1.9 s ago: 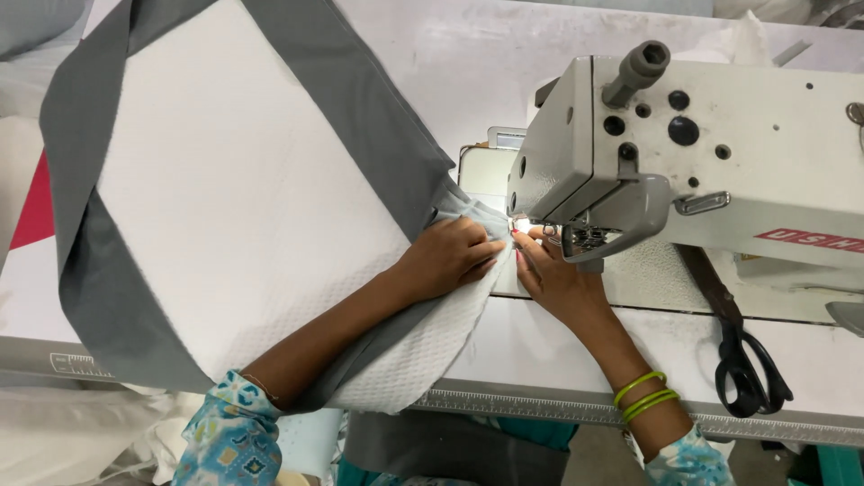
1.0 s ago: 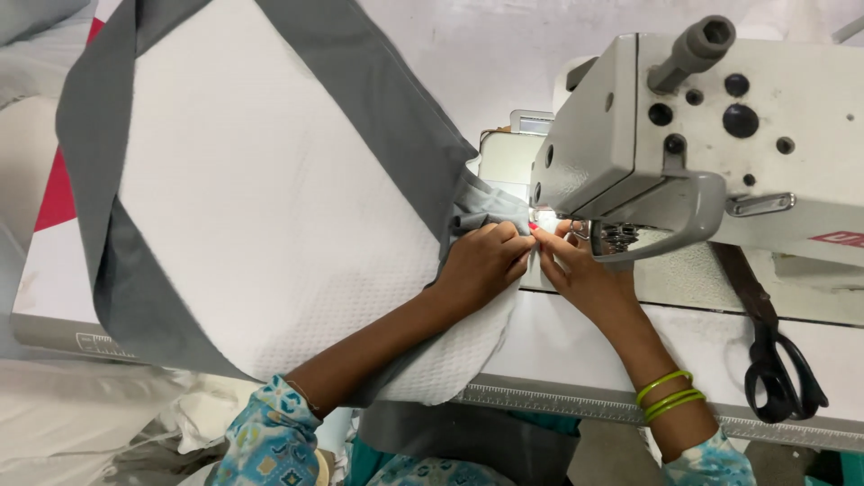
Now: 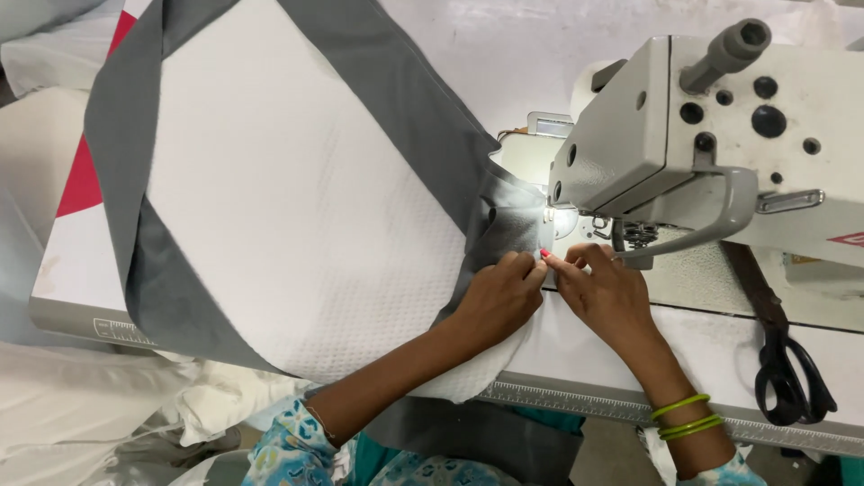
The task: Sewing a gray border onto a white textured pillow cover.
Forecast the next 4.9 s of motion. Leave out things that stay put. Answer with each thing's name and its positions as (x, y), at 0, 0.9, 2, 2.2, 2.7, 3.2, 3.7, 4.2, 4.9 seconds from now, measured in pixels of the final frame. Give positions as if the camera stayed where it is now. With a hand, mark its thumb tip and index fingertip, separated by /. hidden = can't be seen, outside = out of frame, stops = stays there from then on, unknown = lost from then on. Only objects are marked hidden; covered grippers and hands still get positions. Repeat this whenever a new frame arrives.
white pillow cover with gray border: (308, 189) (303, 195) (305, 182) (315, 179) (312, 173) (306, 193) (307, 207) (302, 182) (308, 202)
left hand: (533, 289)/(540, 267) (496, 363)/(503, 338) (513, 325)/(518, 291) (516, 315)/(521, 280) (528, 258)/(528, 224) (430, 386)/(423, 319) (435, 389)/(444, 329) (427, 345)/(425, 284) (398, 216)/(380, 157)
right hand: (560, 277)/(547, 257) (550, 327)/(539, 304) (558, 339)/(537, 317) (560, 328)/(539, 308) (559, 264)/(549, 247) (484, 374)/(494, 362) (490, 367)/(493, 354) (490, 375)/(481, 365) (500, 378)/(492, 362)

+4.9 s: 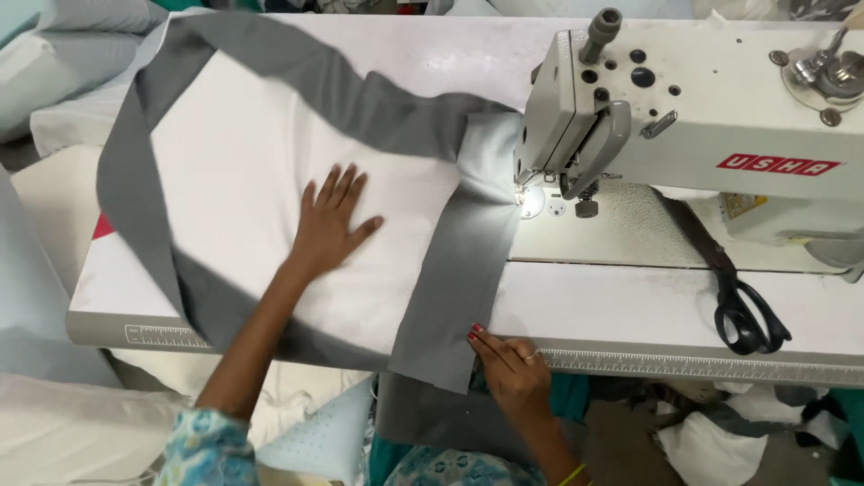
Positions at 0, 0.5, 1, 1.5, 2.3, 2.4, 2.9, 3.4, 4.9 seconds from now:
white pillow cover with gray border: (308, 209) (292, 249) (307, 249) (310, 245) (305, 253) (302, 252) (294, 250) (301, 225) (306, 209)
left hand: (384, 221)/(367, 175) (385, 258)/(361, 221) (483, 388)/(500, 373) (486, 387)/(502, 380) (513, 371)/(514, 337) (507, 314)/(508, 281) (502, 310)/(492, 267) (500, 261)/(491, 221) (489, 318)/(505, 300)
right hand: (484, 351)/(475, 336) (502, 365)/(497, 357) (523, 386)/(526, 374) (507, 390)/(506, 380) (542, 325)/(518, 308) (542, 327)/(518, 311) (543, 331)/(518, 313) (537, 273)/(514, 256) (547, 324)/(522, 301)

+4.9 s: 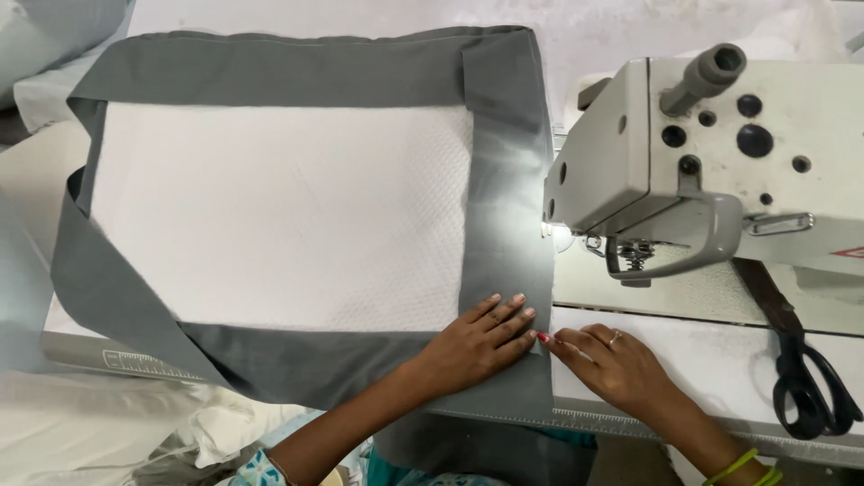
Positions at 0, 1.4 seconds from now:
white pillow cover with gray border: (304, 216) (312, 138)
left hand: (510, 351)/(530, 330) (517, 260)/(529, 244)
right hand: (576, 359)/(550, 333) (578, 288)/(565, 266)

